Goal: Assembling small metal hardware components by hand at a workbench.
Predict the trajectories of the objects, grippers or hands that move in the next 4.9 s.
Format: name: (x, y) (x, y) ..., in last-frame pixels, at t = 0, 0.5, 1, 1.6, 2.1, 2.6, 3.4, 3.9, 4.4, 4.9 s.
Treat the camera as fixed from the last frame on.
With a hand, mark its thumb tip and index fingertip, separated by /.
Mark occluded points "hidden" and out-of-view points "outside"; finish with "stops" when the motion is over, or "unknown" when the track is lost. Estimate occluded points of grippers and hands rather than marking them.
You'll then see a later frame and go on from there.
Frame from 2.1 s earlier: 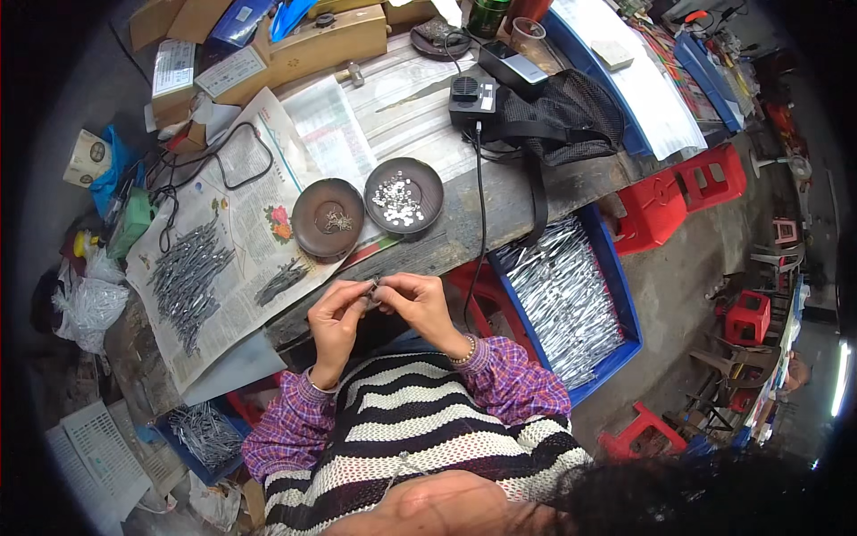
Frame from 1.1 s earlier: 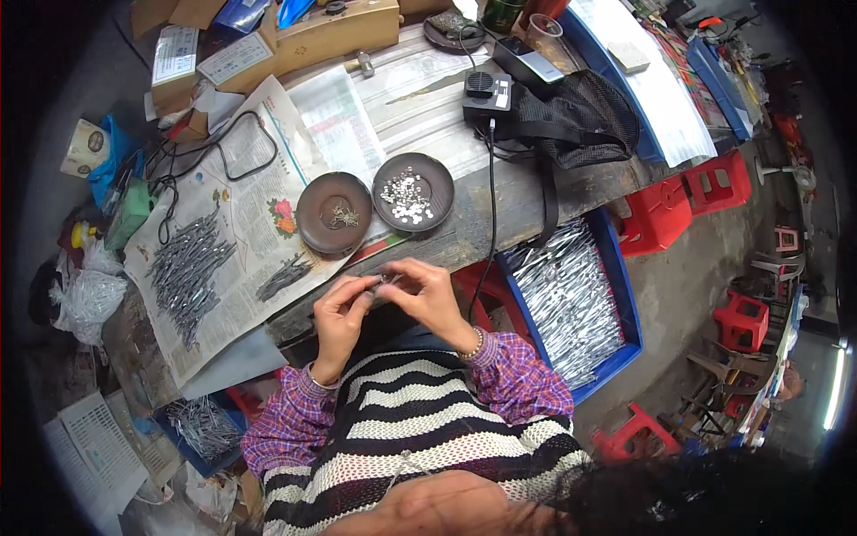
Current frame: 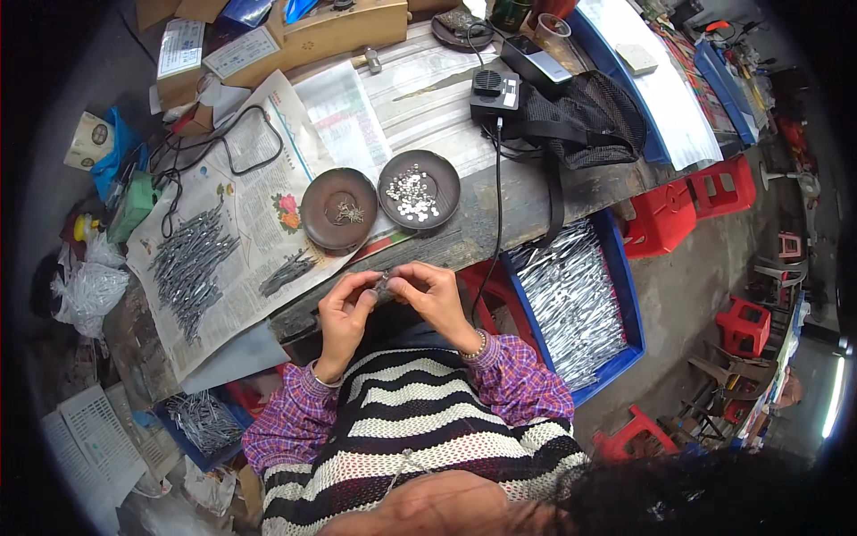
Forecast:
slim metal tweezer-like piece: (382, 283) (380, 285) (381, 284) (367, 290) hidden hidden (270, 258) (297, 254) hidden hidden
left hand: (374, 291)/(377, 275) (372, 293)/(374, 278) (374, 293)/(375, 277) (357, 293)/(363, 284) (252, 344)/(249, 346) (261, 332)/(264, 333) (268, 270)/(269, 260) (285, 260)/(287, 249) (257, 263)/(259, 252) (226, 261)/(224, 246)
right hand: (391, 282)/(392, 277) (389, 285)/(389, 280) (386, 286)/(390, 280) (385, 288)/(381, 285) (381, 299)/(376, 297) (377, 301)/(373, 299) (372, 304)/(367, 301) (374, 305)/(369, 302) (364, 308)/(361, 305) (364, 308)/(361, 304)

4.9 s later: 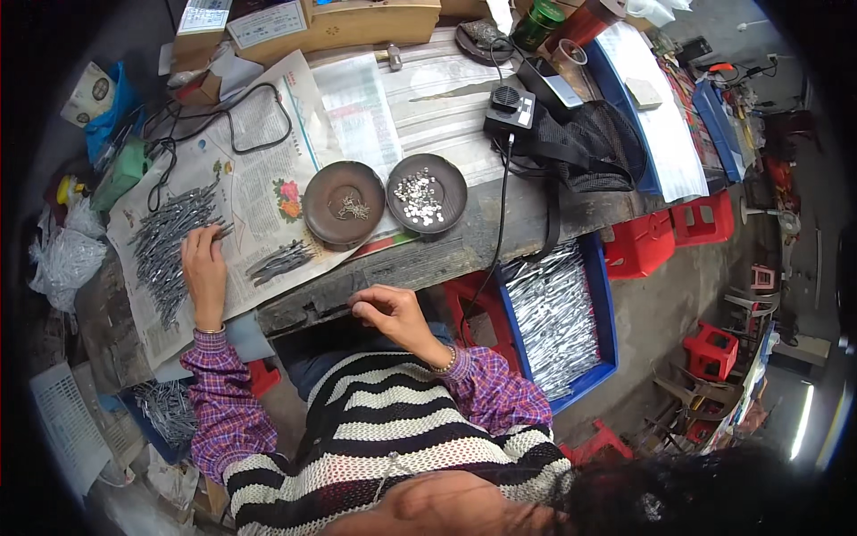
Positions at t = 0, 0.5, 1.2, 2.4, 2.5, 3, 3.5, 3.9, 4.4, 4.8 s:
slim metal tweezer-like piece: hidden (228, 240) (305, 288) (386, 285) (386, 282) (384, 282) (380, 288) (377, 287) (371, 285) (367, 285)
left hand: (214, 244)/(213, 228) (219, 244)/(220, 236) (311, 293)/(314, 285) (343, 205)/(344, 201) (340, 207)/(341, 202) (338, 237)/(341, 235) (364, 269)/(364, 266) (365, 271)/(366, 265) (360, 267)/(357, 261) (357, 278)/(358, 272)
right hand: (357, 306)/(353, 302) (357, 308)/(354, 303) (365, 310)/(357, 290) (389, 290)/(372, 279) (390, 288)/(371, 278) (389, 286)/(370, 277) (382, 294)/(369, 280) stops

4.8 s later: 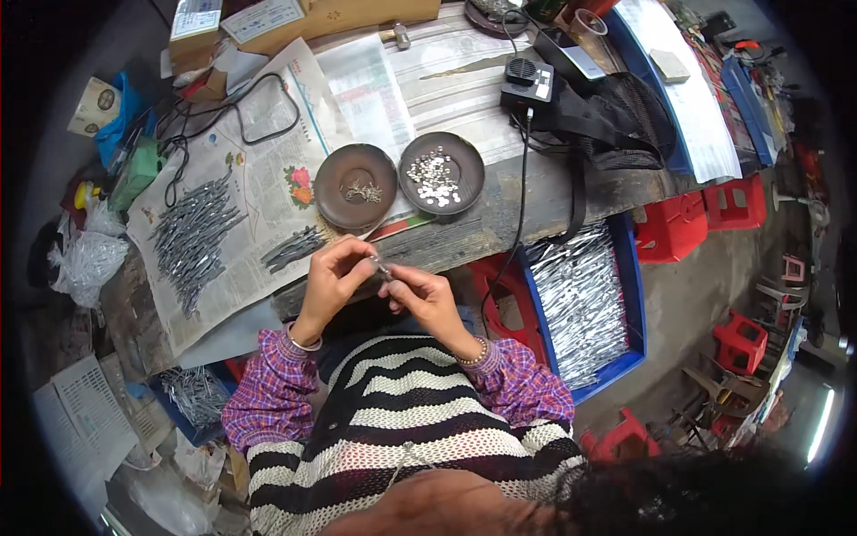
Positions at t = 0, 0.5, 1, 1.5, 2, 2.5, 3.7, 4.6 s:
slim metal tweezer-like piece: (382, 269) (364, 268) (372, 265) (388, 273) (393, 275) (394, 270) (398, 276) hidden
left hand: (371, 262)/(372, 257) (361, 264)/(364, 259) (370, 271)/(373, 254) (380, 282)/(386, 264) (381, 284)/(389, 273) (381, 282)/(391, 267) (383, 285)/(393, 270) (251, 329)/(248, 331)
right hand: (394, 284)/(385, 264) (474, 222)/(463, 200) (427, 250)/(427, 241) (397, 273)/(397, 272) (397, 275)/(398, 272) (398, 275)/(399, 270) (402, 274)/(406, 274) (401, 268)/(401, 273)

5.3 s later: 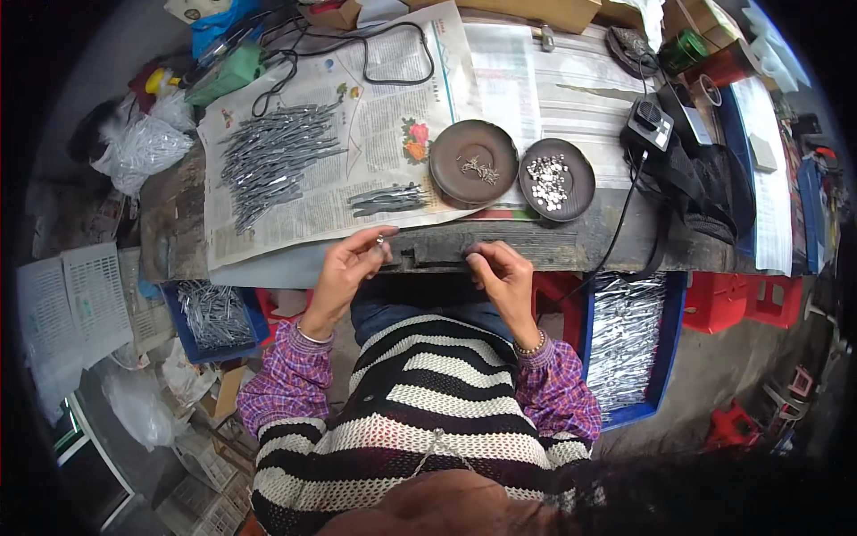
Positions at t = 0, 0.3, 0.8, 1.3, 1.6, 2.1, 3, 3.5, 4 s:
slim metal tweezer-like piece: (383, 247) (411, 251) (430, 263) (406, 189) hidden hidden hidden hidden hidden
slim metal tweezer-like piece: hidden hidden hidden hidden (339, 153) (337, 157) (482, 257) stops
left hand: (380, 251)/(390, 230) (406, 263)/(418, 236) (415, 265)/(424, 252) (392, 191)/(398, 181) (338, 158)/(339, 153) (334, 161)/(336, 157) (477, 181)/(488, 169) (466, 172)/(470, 164) (465, 170)/(468, 163)
right hand: (473, 258)/(471, 253) (456, 264)/(455, 258) (440, 269)/(443, 260) (452, 266)/(449, 264) (452, 266)/(450, 263) (447, 266)/(445, 257) (482, 260)/(469, 250) stops

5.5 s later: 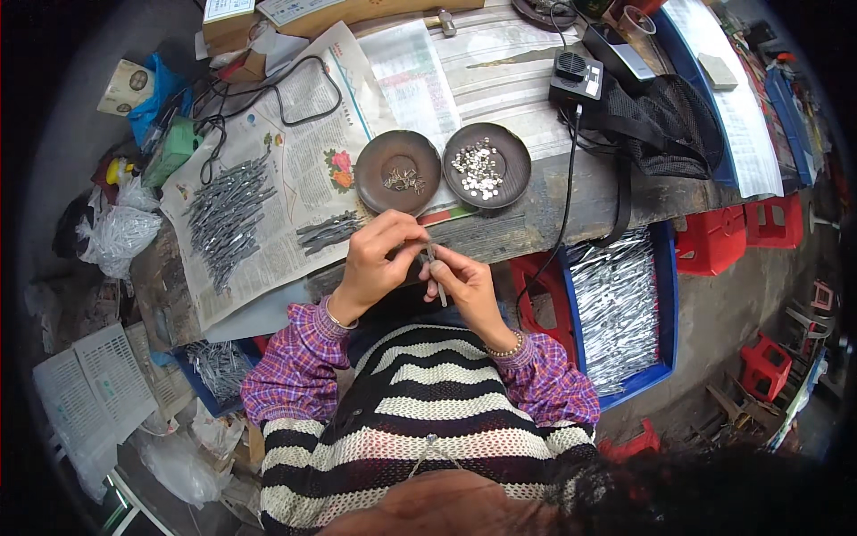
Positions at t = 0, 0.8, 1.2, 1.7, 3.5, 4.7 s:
slim metal tweezer-like piece: (434, 267) (427, 256) (421, 260) (402, 253) (429, 264) (434, 266)
left hand: (415, 244)/(418, 235) (415, 245)/(411, 232) (412, 251)/(414, 242) (397, 251)/(402, 245) (420, 272)/(428, 255) (425, 271)/(430, 257)
right hand: (434, 265)/(422, 246) (434, 271)/(425, 249) (433, 275)/(427, 256) (493, 216)/(488, 196) (439, 262)/(448, 253) (444, 261)/(442, 257)

